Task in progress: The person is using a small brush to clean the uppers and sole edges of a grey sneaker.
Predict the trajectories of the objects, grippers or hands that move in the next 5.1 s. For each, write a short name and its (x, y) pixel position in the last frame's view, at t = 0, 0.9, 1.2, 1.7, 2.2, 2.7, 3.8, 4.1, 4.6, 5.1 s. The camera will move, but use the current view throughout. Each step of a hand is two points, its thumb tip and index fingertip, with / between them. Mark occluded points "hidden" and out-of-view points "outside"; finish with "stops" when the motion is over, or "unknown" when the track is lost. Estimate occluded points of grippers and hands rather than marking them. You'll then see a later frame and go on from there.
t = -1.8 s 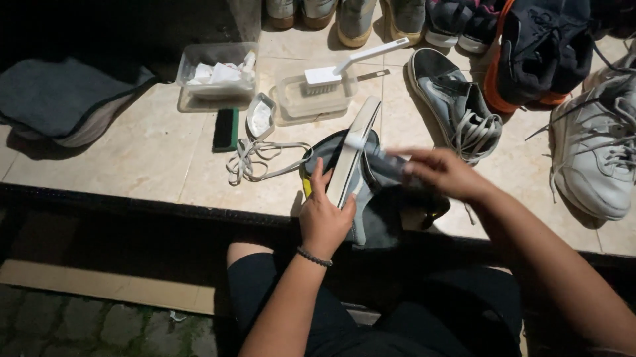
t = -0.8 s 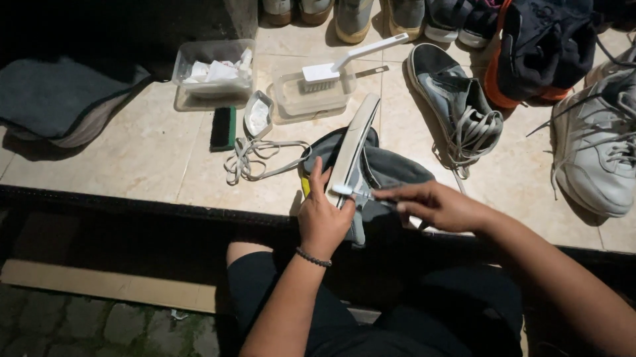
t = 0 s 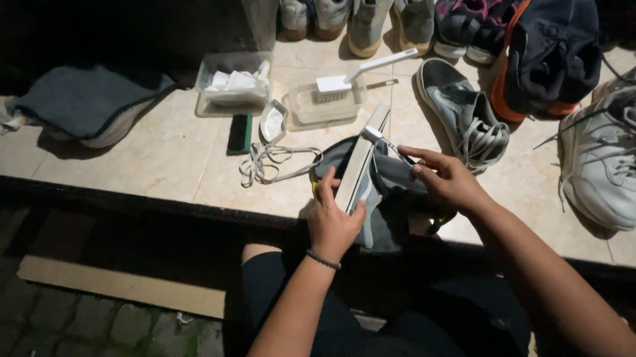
white and blue toothbrush: (400, 154) (389, 177) (372, 209) (369, 210) (376, 204) (377, 186) (385, 183) (383, 187) (381, 209) (375, 217)
left hand: (360, 206)/(330, 169) (360, 209)/(322, 175) (360, 211)/(322, 175) (361, 211)/(320, 176) stops
right hand: (413, 166)/(401, 146) (405, 189)/(392, 173) (389, 223)/(371, 208) (389, 222)/(371, 206) (391, 217)/(375, 199) (392, 199)/(375, 179) (403, 199)/(390, 182) (402, 203)/(386, 182) (399, 218)/(381, 203) (393, 224)/(373, 211)

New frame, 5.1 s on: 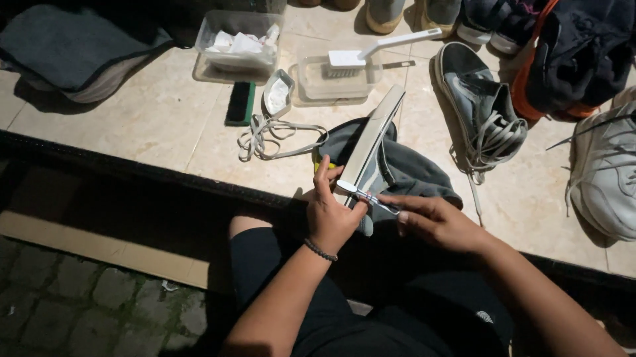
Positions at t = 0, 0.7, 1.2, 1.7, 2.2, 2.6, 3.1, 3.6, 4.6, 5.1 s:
white and blue toothbrush: (382, 205) (384, 203) (383, 201) (394, 166) (402, 152) (394, 168) (384, 185) (385, 191) (402, 158) (449, 154)
right hand: (400, 214)/(380, 199) (405, 213)/(385, 196) (406, 215)/(386, 196) (408, 186)/(396, 166) (418, 173)/(408, 149) (415, 186)/(399, 166) (405, 197)/(388, 179) (410, 202)/(390, 184) (419, 184)/(410, 167) (428, 182)/(443, 178)

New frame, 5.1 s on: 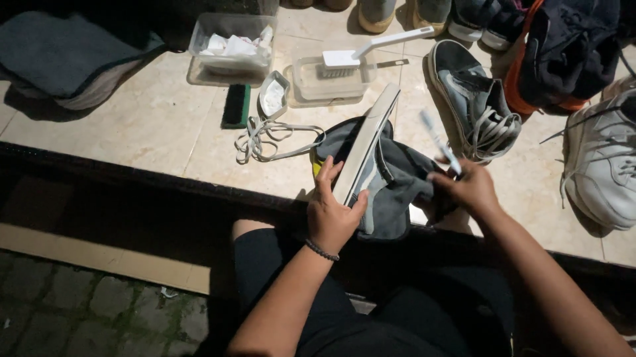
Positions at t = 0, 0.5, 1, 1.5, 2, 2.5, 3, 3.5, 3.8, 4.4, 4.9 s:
white and blue toothbrush: (445, 151) (476, 116) (469, 50) (384, 83) (349, 139) (437, 46) (411, 59) (400, 89) (395, 83) (394, 93) (348, 145)
dark grey cloth: (399, 181) (401, 177) (396, 161) (392, 175) (389, 193) (401, 163) (395, 173) (396, 182) (391, 181) (389, 186) (398, 193)
left hand: (365, 194)/(327, 156) (348, 185)/(330, 161) (356, 190)/(338, 162) (363, 200)/(346, 172) (361, 197)/(345, 171) (358, 196)/(343, 172) (359, 197)/(347, 173) (358, 198)/(346, 174) (358, 196)/(344, 172) (356, 197)/(341, 171) (353, 202)/(338, 175)
right hand: (425, 179)/(440, 175) (451, 141)/(460, 149) (423, 74)/(432, 76) (381, 109)/(393, 102) (362, 166)/(368, 155) (411, 79)/(421, 71) (393, 87)/(395, 85) (377, 124)/(378, 112) (383, 108)/(385, 103) (389, 128)/(388, 123) (363, 168)/(357, 158)

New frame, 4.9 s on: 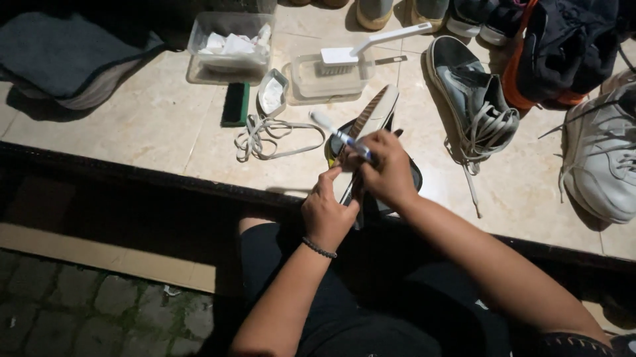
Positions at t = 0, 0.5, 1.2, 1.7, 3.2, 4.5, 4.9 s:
white and blue toothbrush: (348, 140) (370, 105) (399, 100) (403, 93) (342, 144) (378, 173) (382, 167)
dark grey cloth: (396, 183) (387, 184) (386, 178) (386, 174) (392, 185) (385, 162) (385, 162)
left hand: (353, 196)/(337, 170) (360, 192)/(339, 173) (359, 190)/(336, 170) (359, 191)/(339, 172) (346, 194)/(340, 171) (362, 189)/(322, 165) (363, 189)/(322, 167)
right hand: (363, 163)/(357, 153) (376, 138)/(375, 130) (376, 127)/(386, 124) (378, 120)/(388, 117) (343, 172)/(348, 161) (389, 182)/(368, 168) (395, 170)/(377, 157)

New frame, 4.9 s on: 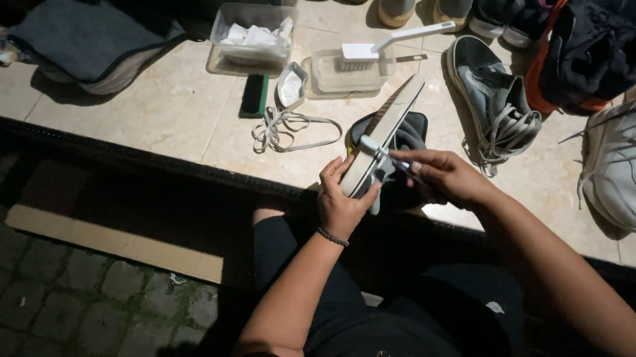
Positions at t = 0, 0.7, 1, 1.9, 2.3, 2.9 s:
white and blue toothbrush: (399, 164) (392, 184) (402, 159) (413, 141) (387, 184) (399, 164)
right hand: (413, 167)/(395, 153) (400, 193)/(384, 177) (411, 168)/(397, 152) (424, 154)/(411, 133) (395, 190)/(382, 174) (405, 175)/(392, 161)

